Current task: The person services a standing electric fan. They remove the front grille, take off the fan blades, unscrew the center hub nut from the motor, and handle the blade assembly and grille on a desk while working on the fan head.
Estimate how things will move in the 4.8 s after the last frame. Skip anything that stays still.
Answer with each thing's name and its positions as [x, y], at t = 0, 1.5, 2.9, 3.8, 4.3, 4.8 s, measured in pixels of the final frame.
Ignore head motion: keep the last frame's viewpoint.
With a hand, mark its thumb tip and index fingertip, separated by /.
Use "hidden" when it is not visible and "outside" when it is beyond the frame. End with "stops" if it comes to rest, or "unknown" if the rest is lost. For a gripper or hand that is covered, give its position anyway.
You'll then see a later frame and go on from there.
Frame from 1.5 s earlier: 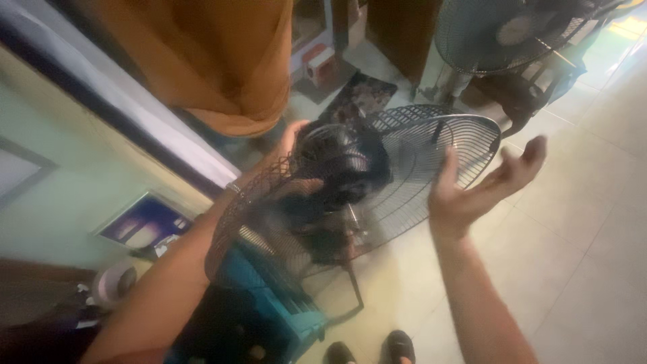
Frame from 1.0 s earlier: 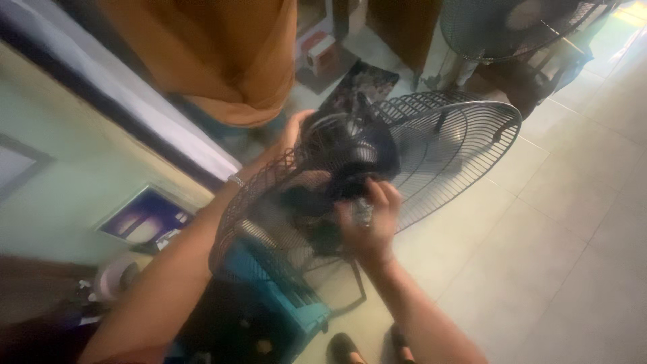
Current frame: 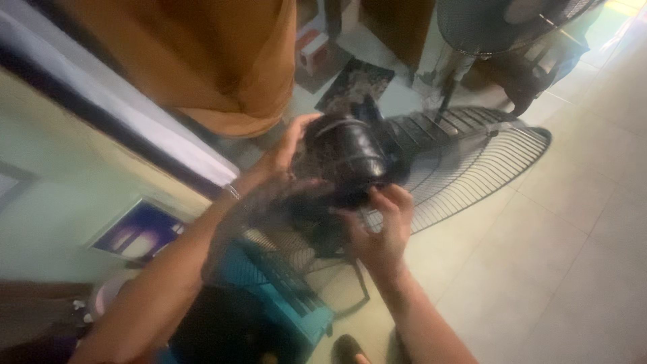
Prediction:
black wire fan grille: [364, 192] [372, 174] [368, 169] [368, 169] [356, 180] [364, 179]
gray plastic hub nut: hidden outside outside [331, 325] [290, 301] [268, 288]
left hand: [327, 189]/[319, 116] [331, 186]/[313, 113] outside [220, 180]/[233, 154] [291, 164]/[302, 137] [295, 170]/[303, 140]
right hand: [347, 210]/[373, 191] [355, 204]/[377, 179] outside/[195, 363] [352, 280]/[385, 265] [319, 257]/[344, 239] [316, 249]/[328, 231]

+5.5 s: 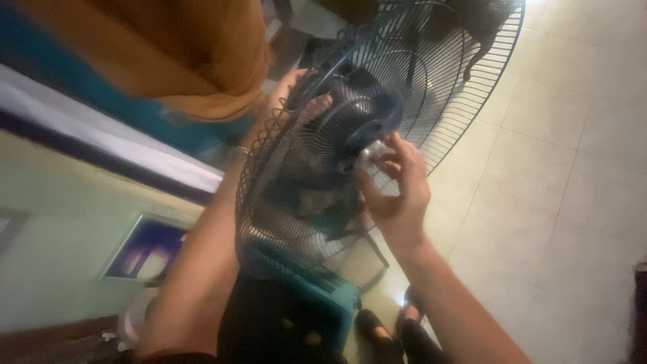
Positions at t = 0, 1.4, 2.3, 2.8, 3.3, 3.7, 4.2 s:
black wire fan grille: [369, 133] [378, 127] [367, 133] [361, 135] [351, 136] [356, 140] [351, 129]
gray plastic hub nut: [372, 155] [358, 152] [374, 154] [382, 159] [392, 153] [391, 150] [397, 157]
left hand: [331, 100]/[321, 75] [324, 104]/[317, 69] [329, 102]/[320, 79] [330, 105]/[316, 81] [295, 77]/[296, 56] [298, 256]/[230, 145] [240, 182]/[240, 159]

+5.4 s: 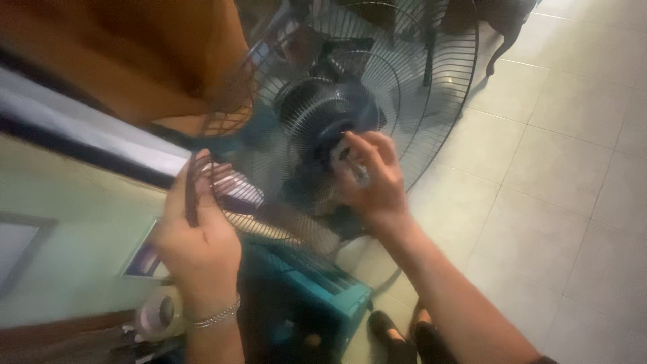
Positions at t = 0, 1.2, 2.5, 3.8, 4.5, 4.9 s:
black wire fan grille: [337, 123] [342, 122] [351, 118] [364, 143] [362, 137] [361, 130]
gray plastic hub nut: [342, 155] [365, 168] hidden hidden [367, 170] [367, 164]
left hand: [202, 177]/[203, 155] [209, 176]/[205, 153] [239, 189]/[222, 152] [307, 95]/[309, 82] [303, 105]/[307, 90] [295, 107]/[300, 90]
right hand: [339, 169]/[347, 136] [353, 161]/[364, 166] [353, 160]/[359, 147] [339, 175]/[371, 145] [337, 171]/[366, 132] [336, 170]/[368, 121]

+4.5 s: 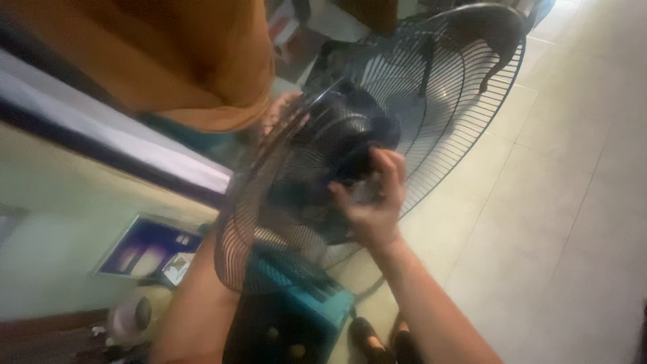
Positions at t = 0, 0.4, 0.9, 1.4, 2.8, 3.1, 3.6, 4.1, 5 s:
black wire fan grille: [364, 155] [365, 147] [370, 131] [366, 131] [378, 146] [378, 143] [375, 138] stops
gray plastic hub nut: [365, 190] [367, 183] [377, 170] [376, 171] [385, 169] [385, 168] [414, 204] [373, 174] [350, 144]
left hand: [299, 111]/[305, 95] [291, 113]/[297, 95] [294, 102]/[297, 84] [299, 119]/[296, 95] [325, 102]/[326, 80] [323, 99]/[324, 78] [315, 90]/[320, 69] [313, 84]/[316, 62] [304, 79]/[305, 63]
right hand: [332, 187]/[368, 149] [332, 187]/[371, 137] [337, 177]/[378, 124] [336, 176]/[372, 127] [352, 175]/[398, 129] [352, 177]/[396, 130] [402, 212]/[421, 182] [362, 182]/[390, 152] [340, 159]/[365, 126]

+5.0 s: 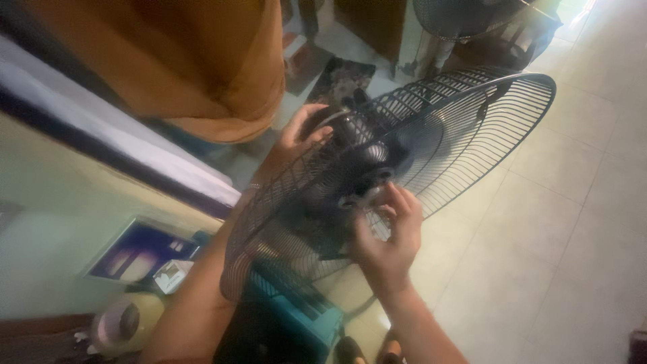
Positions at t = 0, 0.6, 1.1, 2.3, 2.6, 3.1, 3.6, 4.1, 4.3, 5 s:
gray plastic hub nut: [372, 199] [403, 220] [409, 224] [411, 226] [408, 229] [401, 224] [402, 223] [402, 222] stops
left hand: [329, 130]/[329, 111] [353, 142]/[349, 118] [356, 142]/[353, 119] [357, 141]/[355, 120] [361, 143]/[358, 119] [356, 141]/[355, 119] stops
right hand: [360, 212]/[389, 184] [390, 232]/[424, 202] [396, 238]/[432, 207] [392, 245]/[437, 215] [395, 238]/[430, 211] [393, 238]/[420, 207] [389, 238]/[421, 209] [388, 236]/[420, 209] [391, 234]/[424, 206] [392, 238]/[429, 207]

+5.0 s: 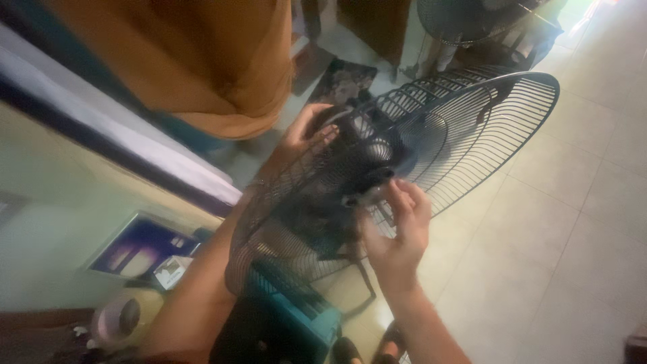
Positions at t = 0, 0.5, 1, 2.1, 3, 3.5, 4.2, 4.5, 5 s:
gray plastic hub nut: [375, 196] [372, 202] [371, 210] [369, 209] stops
right hand: [365, 211]/[392, 183] [364, 220]/[390, 192] [360, 227]/[382, 199] [361, 221]/[380, 200] [363, 219]/[379, 194] [363, 218]/[382, 194] [363, 216]/[380, 195] [360, 219]/[379, 194] [365, 218]/[380, 195]

